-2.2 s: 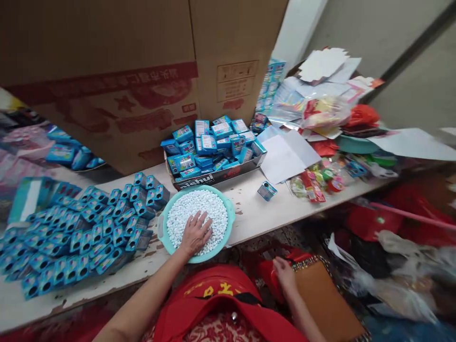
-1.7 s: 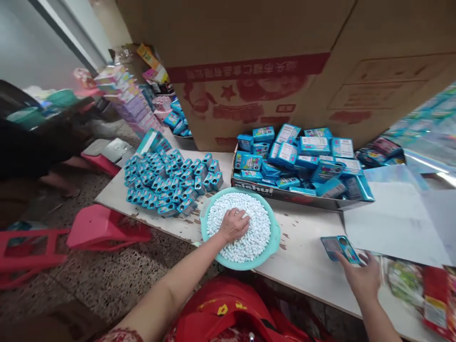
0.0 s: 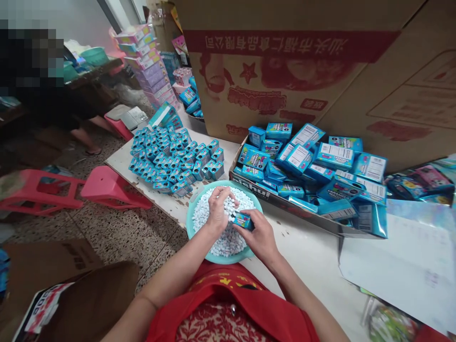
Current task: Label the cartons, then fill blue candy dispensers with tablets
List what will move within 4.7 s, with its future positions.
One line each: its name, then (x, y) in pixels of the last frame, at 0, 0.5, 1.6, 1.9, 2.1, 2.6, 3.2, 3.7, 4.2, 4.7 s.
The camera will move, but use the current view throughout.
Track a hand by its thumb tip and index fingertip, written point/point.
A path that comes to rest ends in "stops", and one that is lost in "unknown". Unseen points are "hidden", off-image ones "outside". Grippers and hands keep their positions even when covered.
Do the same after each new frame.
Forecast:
blue candy dispenser: (241, 220) (242, 219) (235, 215) (246, 218) (256, 221) (256, 221) (242, 222) (243, 217) stops
left hand: (231, 188)/(228, 193) (226, 187)/(228, 197) (227, 186)/(230, 190) (221, 185)/(225, 189) (237, 206)/(235, 201) (233, 202)/(232, 207) (225, 190)/(226, 198) (229, 186)/(229, 195) stops
right hand: (235, 223)/(239, 212) (233, 223)/(238, 213) (228, 217)/(233, 207) (242, 223)/(247, 212) (251, 225)/(257, 215) (252, 224)/(257, 217) (234, 225)/(239, 215) (236, 220)/(242, 211) stops

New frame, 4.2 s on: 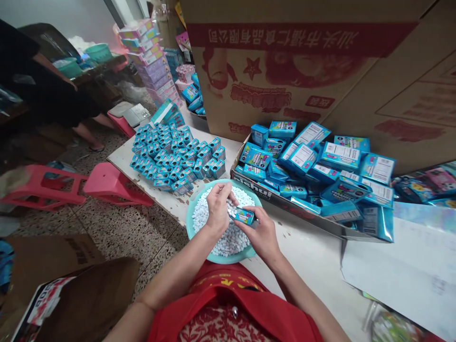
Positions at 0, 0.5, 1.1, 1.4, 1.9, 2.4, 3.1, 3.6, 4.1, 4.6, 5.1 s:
blue candy dispenser: (243, 217) (241, 217) (242, 216) (243, 217) (248, 218) (288, 230) (333, 261) stops
blue candy dispenser: (345, 191) (345, 191) (345, 191) (345, 191) (345, 191) (345, 191) (345, 191) (392, 188) (276, 230) (263, 232) (244, 218)
handful of white tablets: (231, 207) (232, 209) hidden hidden hidden hidden hidden (228, 206) (222, 205) (221, 207) (228, 206)
left hand: (230, 182)/(231, 189) (231, 184)/(232, 191) (237, 186)/(237, 192) (234, 187)/(234, 192) (235, 201)/(237, 200) (238, 206)/(231, 197) (236, 206)/(236, 206) (233, 197)/(232, 199) (222, 194)/(225, 196) (223, 194)/(225, 198) (228, 187)/(229, 193)
right hand: (237, 219)/(242, 209) (236, 220)/(242, 210) (238, 220)/(243, 209) (239, 220)/(244, 210) (246, 223)/(251, 211) (296, 234)/(305, 228) (365, 202)/(391, 197) (398, 189)/(415, 188) (298, 212)/(270, 204) (268, 222)/(265, 213) (237, 221)/(241, 211)

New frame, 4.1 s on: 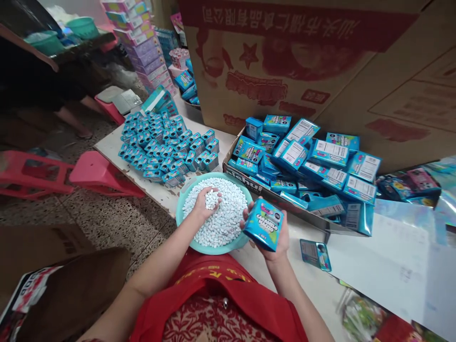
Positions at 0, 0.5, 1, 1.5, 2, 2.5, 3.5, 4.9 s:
blue candy dispenser: (263, 224) (250, 226) (232, 213) (229, 212) (231, 209) (231, 209) (246, 213) (230, 208)
handful of white tablets: (212, 199) (211, 201) (216, 200) (218, 200) (218, 201) (220, 201) (222, 201) (218, 199)
left hand: (212, 188)/(215, 190) (213, 188)/(214, 192) (216, 181)/(217, 188) (219, 179)/(221, 186) (219, 180)/(222, 185) (223, 179)/(225, 184) (228, 201)/(225, 202) (219, 178)/(219, 185)
right hand: (285, 208)/(258, 199) (254, 217)/(253, 208) (224, 215)/(229, 206) (223, 215)/(227, 206) (223, 213)/(228, 204) (223, 211)/(228, 202) (241, 214)/(248, 206) (223, 211)/(228, 203)

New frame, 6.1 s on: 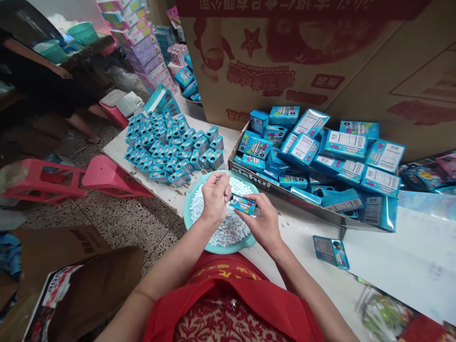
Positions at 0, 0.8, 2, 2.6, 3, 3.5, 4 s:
blue candy dispenser: (242, 205) (287, 220) (309, 242) stops
blue candy dispenser: (342, 200) (342, 200) (344, 201) (308, 198) (242, 209) (237, 207) (237, 207)
left hand: (232, 174)/(228, 181) (224, 196)/(220, 187) (228, 189)/(227, 191) (219, 184)/(221, 188) (227, 180)/(227, 183) (225, 182)/(225, 186) (228, 178)/(227, 184)
right hand: (238, 209)/(242, 200) (286, 224)/(295, 216) (359, 198)/(360, 200) (315, 202)/(330, 192) (240, 214)/(242, 198) (232, 209)/(235, 196) (234, 209)/(235, 193)

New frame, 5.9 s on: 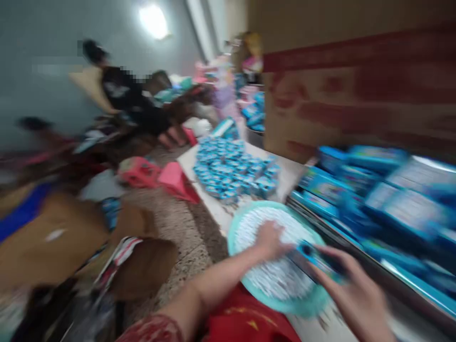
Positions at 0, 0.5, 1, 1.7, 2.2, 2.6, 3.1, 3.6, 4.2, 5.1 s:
blue candy dispenser: (316, 262) (310, 261) (304, 260) (295, 250) (298, 253) (299, 248) (300, 251) (338, 279) (400, 334) outside

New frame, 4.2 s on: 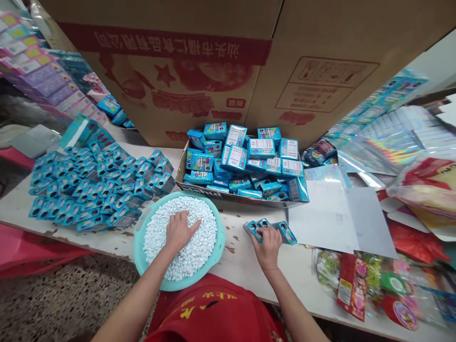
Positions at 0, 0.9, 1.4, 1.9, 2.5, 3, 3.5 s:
blue candy dispenser: (285, 233) (298, 219) (295, 227) stops
blue candy dispenser: (268, 228) (287, 222) (287, 227) stops
blue candy dispenser: (254, 231) (276, 224) (275, 228) stops
blue candy dispenser: (261, 147) (261, 147) (261, 147) (250, 150) (253, 220) (250, 230) (201, 226)
handful of white tablets: hidden hidden hidden hidden (179, 223) (178, 221) (166, 223)
left hand: (196, 220)/(187, 213) (197, 220)/(188, 214) (192, 221)/(187, 215) (187, 220)/(185, 212) (185, 212)/(183, 210) (174, 207)/(179, 209) (166, 205)/(168, 210)
right hand: (252, 230)/(257, 231) (280, 225)/(290, 211) (277, 166)/(290, 162) (251, 150)/(263, 150) (252, 220)/(260, 211) (250, 230)/(256, 227) (196, 230)/(201, 220)

